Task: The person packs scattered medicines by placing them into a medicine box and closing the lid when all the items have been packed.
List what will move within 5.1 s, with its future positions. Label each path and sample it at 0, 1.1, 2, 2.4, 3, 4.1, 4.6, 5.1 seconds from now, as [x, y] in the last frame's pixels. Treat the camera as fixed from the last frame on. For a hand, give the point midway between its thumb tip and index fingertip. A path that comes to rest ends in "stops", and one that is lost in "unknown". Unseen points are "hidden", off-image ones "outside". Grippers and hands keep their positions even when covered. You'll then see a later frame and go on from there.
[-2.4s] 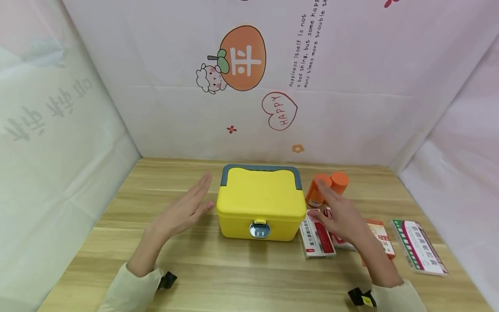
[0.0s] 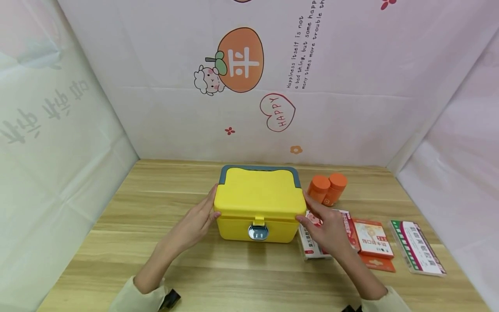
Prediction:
left hand: [224, 199] [224, 192] [224, 184] [225, 180] [226, 178] [224, 171] [224, 169] [222, 165]
right hand: [305, 205] [306, 199] [307, 193] [307, 190] [307, 185] [309, 176] [310, 173] [311, 170]

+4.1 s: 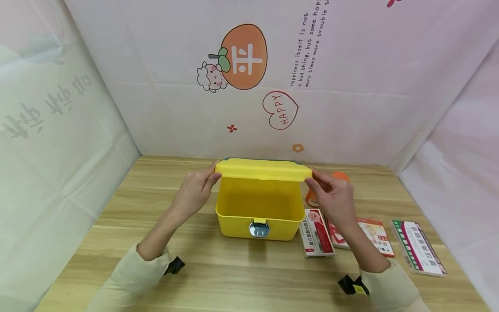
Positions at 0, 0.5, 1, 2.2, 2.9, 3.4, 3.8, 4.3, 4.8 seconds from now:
yellow medicine box with hinged lid: [261, 198] [261, 198] [262, 197] [261, 194] [262, 193] [262, 191] [261, 190] stops
left hand: [226, 168] [226, 166] [224, 162] [224, 155] [226, 150] [228, 147] [229, 144] [230, 138] [230, 133]
right hand: [312, 174] [313, 171] [314, 168] [315, 160] [314, 155] [314, 151] [313, 146] [312, 141] [311, 136]

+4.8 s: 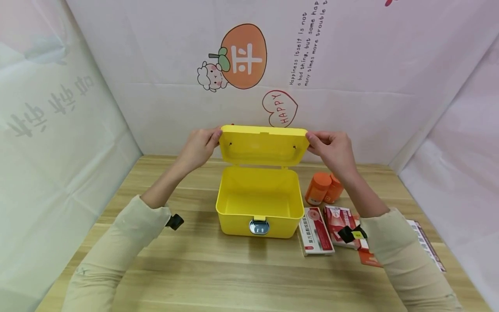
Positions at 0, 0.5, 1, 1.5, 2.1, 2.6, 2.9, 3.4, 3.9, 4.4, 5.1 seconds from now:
left hand: [230, 131] [230, 129] [230, 128] [231, 125] [232, 122] [232, 121] [233, 118] [233, 118] [234, 119] [234, 121] [231, 123]
right hand: [310, 135] [309, 131] [309, 129] [308, 125] [307, 120] [306, 118] [304, 117] [303, 117] [301, 120] [300, 124] [298, 127]

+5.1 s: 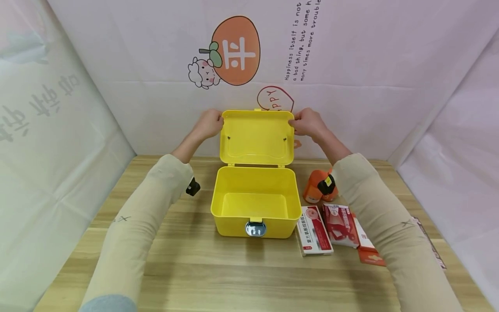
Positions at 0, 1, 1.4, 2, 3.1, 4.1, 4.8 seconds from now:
yellow medicine box with hinged lid: [257, 178] [256, 179] [256, 181] [256, 186] [256, 191] stops
left hand: [225, 121] [226, 128] [228, 133] [226, 139] [224, 142] [229, 150] [229, 172]
right hand: [294, 124] [291, 128] [290, 136] [288, 142] [291, 138] [297, 154] [314, 165]

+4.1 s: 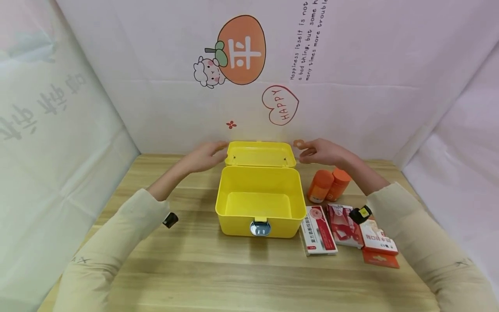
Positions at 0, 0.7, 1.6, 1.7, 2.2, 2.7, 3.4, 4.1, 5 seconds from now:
orange medicine bottle: [320, 186] [320, 186] [320, 186] [320, 186] [320, 186] [320, 186] [319, 178] [321, 175] [322, 174]
left hand: [234, 149] [233, 172] [231, 196] stops
right hand: [301, 154] [319, 165] [327, 180] [327, 181] [326, 181] [327, 182] [327, 176] [328, 170] [330, 168]

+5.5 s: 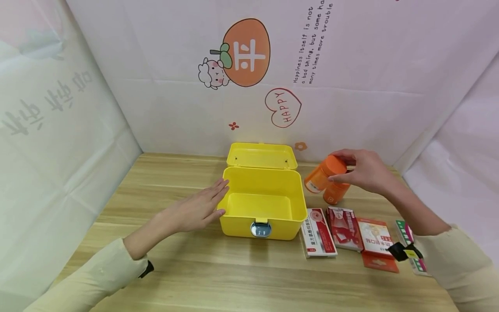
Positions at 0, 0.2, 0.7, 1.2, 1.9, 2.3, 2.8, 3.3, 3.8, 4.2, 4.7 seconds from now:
orange medicine bottle: [325, 174] [324, 173] [317, 171] [311, 172] [300, 176] [294, 177] [287, 181] [277, 185] [269, 188] [262, 188] [255, 191]
right hand: [334, 169] [333, 167] [325, 165] [319, 166] [310, 171] [302, 172] [294, 178] [284, 181] [274, 184] [266, 187] [259, 188]

